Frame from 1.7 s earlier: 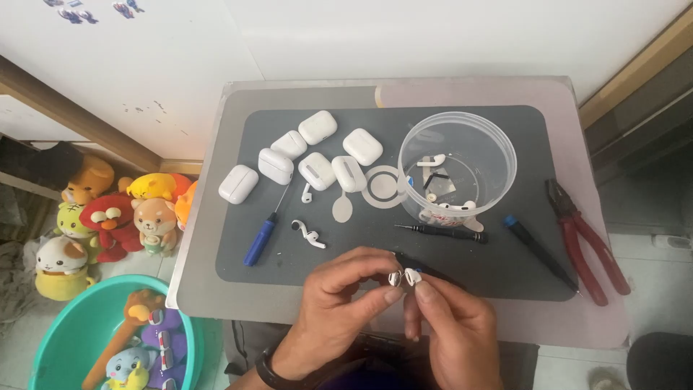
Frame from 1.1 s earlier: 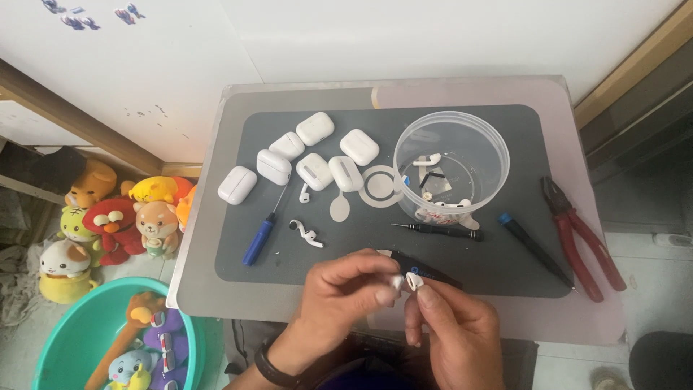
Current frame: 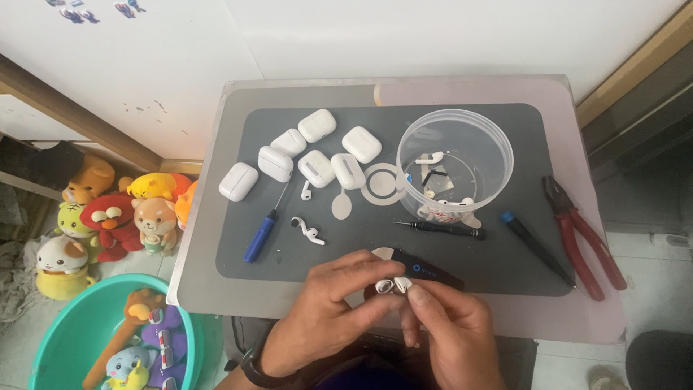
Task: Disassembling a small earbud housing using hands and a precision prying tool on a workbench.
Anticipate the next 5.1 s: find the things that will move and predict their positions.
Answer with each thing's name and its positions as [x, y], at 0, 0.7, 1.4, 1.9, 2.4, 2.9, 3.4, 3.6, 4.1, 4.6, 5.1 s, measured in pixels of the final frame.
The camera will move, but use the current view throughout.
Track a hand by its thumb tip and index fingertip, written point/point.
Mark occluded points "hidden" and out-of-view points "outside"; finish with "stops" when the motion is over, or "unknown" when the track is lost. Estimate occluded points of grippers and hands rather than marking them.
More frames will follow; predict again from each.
white earbud with split housing: [396, 285] [396, 286] [399, 283] [400, 280] [402, 279] [399, 281] [400, 283] [400, 283] [399, 286] [394, 302] [389, 315]
left hand: [398, 297]/[405, 267] [392, 303]/[393, 290] [392, 278]/[373, 316] [402, 290]/[400, 269] [400, 291]/[402, 279] [389, 275]/[399, 283] [391, 277]/[403, 269] [392, 276]/[404, 271] [391, 280]/[398, 273] [391, 314]/[395, 296] [386, 326]/[393, 303]
right hand: [414, 292]/[393, 289] [410, 289]/[388, 307] [410, 288]/[391, 308] [411, 287]/[395, 309] [413, 293]/[394, 290] [408, 292]/[391, 297] [406, 294]/[399, 319] [404, 294]/[402, 322] [404, 296]/[396, 322] [402, 310]/[396, 311] [393, 320]/[395, 338]

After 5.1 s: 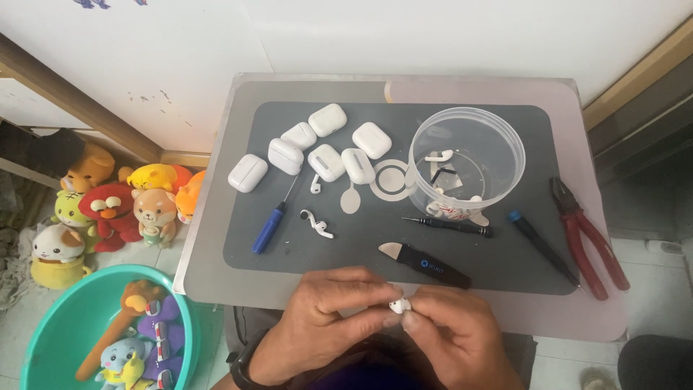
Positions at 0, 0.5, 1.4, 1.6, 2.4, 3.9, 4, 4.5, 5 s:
white earbud with split housing: [400, 307] [398, 293] [394, 286] [392, 286] [394, 275] [401, 282] stops
left hand: [397, 317]/[405, 295] [389, 294]/[397, 285] [384, 297]/[393, 274] [387, 294]/[395, 284] [388, 265]/[389, 276] [387, 289]/[408, 261] [388, 292]/[406, 260] [394, 293]/[398, 260] [395, 289]/[400, 271]
right hand: [404, 311]/[404, 329] [402, 303]/[395, 334] [399, 296]/[383, 319] [396, 297]/[390, 325] [398, 276]/[392, 275] [409, 282]/[408, 307] [410, 281]/[409, 308] [408, 282]/[405, 307] [406, 281]/[403, 309]

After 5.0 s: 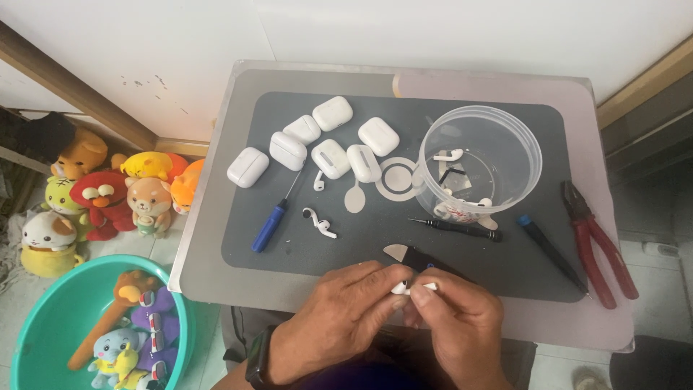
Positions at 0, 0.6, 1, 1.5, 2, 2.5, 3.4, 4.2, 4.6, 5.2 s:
white earbud with split housing: [404, 288] [402, 279] [403, 283] [403, 282] [408, 285] [410, 281] [419, 284] [421, 285] [418, 291] [410, 290]
left hand: [403, 297]/[409, 278] [404, 287]/[416, 267] [399, 294]/[409, 270] [401, 294]/[406, 261] [406, 293]/[415, 273] [401, 288]/[404, 254] [414, 292]/[420, 277] [417, 294]/[421, 278] [412, 293]/[418, 283] [389, 254]/[408, 256]
right hand: [414, 288]/[410, 316] [413, 281]/[404, 300] [415, 286]/[404, 295] [416, 294]/[412, 282] [413, 297]/[410, 276] [414, 293]/[417, 272] [426, 295]/[432, 279] [429, 297]/[432, 275] [424, 307]/[423, 279] [422, 309]/[418, 279]

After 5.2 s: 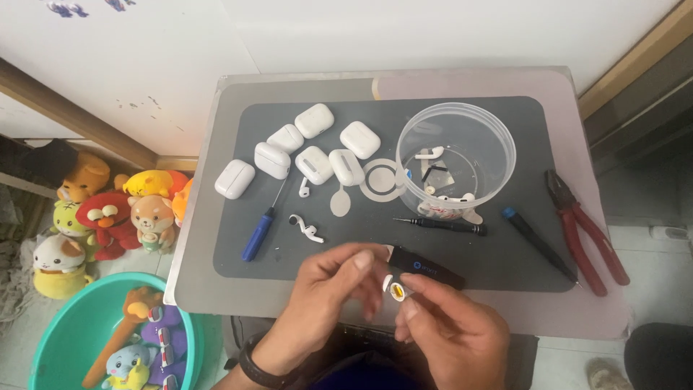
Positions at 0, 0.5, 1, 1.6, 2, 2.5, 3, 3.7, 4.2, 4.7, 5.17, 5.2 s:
white earbud with split housing: [395, 290] [393, 292] [394, 295] [384, 302] [386, 298] [399, 290] [392, 281] [393, 271] [399, 272] [399, 273] [398, 280] [397, 280]
left hand: [370, 256]/[392, 257] [388, 293]/[392, 282] [385, 303]/[398, 280] [377, 308]/[391, 288] [385, 307]/[396, 286] [399, 296]/[411, 281] [392, 287]/[399, 279] [388, 281]/[393, 258] [394, 282]/[395, 260] [396, 283]/[392, 269] [390, 291]/[393, 277] [390, 291]/[392, 279]
right hand: [408, 308]/[402, 278] [402, 307]/[403, 277] [405, 306]/[399, 279] [396, 309]/[381, 292] [400, 301]/[380, 291] [411, 288]/[391, 283] [415, 285]/[385, 278] [402, 288]/[392, 273] [406, 288]/[395, 274] [405, 292]/[394, 278] [403, 295]/[403, 279] [403, 294]/[402, 281]

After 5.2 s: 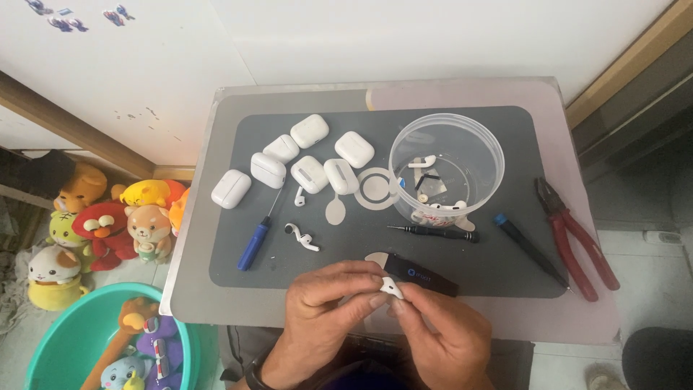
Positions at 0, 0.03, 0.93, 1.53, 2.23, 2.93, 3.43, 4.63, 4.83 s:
white earbud with split housing: [391, 287] [391, 287] [385, 284] [377, 279] [376, 273] [377, 276] [379, 281] stops
left hand: [383, 298]/[385, 284] [383, 298]/[385, 286] [386, 295]/[389, 277] [384, 292]/[381, 272] [381, 287]/[380, 264] [386, 292]/[382, 258] [392, 291]/[393, 276] [373, 278]/[376, 272] [369, 277]/[375, 267]
right hand: [397, 302]/[397, 286] [397, 301]/[396, 288] [393, 295]/[393, 289] [385, 296]/[382, 293] [379, 288]/[379, 301] [383, 292]/[384, 311] [391, 292]/[405, 325] [382, 294]/[374, 316] [382, 293]/[377, 318]

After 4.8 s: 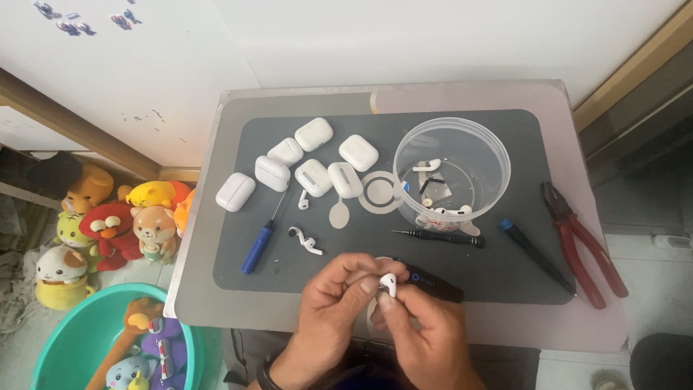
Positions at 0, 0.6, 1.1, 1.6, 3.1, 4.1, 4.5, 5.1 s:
white earbud with split housing: [388, 283] [396, 287] [398, 285] [399, 288] [402, 294] [411, 295] [410, 293] [401, 295]
left hand: [373, 282]/[379, 271] [385, 294]/[391, 286] [379, 289]/[385, 278] [378, 285]/[381, 270] [393, 287]/[387, 282] [401, 303]/[407, 295] [400, 303]/[404, 293] [393, 310]/[401, 295]
right hand: [386, 298]/[381, 323] [392, 301]/[373, 321] [399, 301]/[368, 287] [402, 304]/[382, 327] [400, 310]/[387, 332] [407, 308]/[384, 336] [406, 310]/[392, 344] [398, 309]/[387, 343]

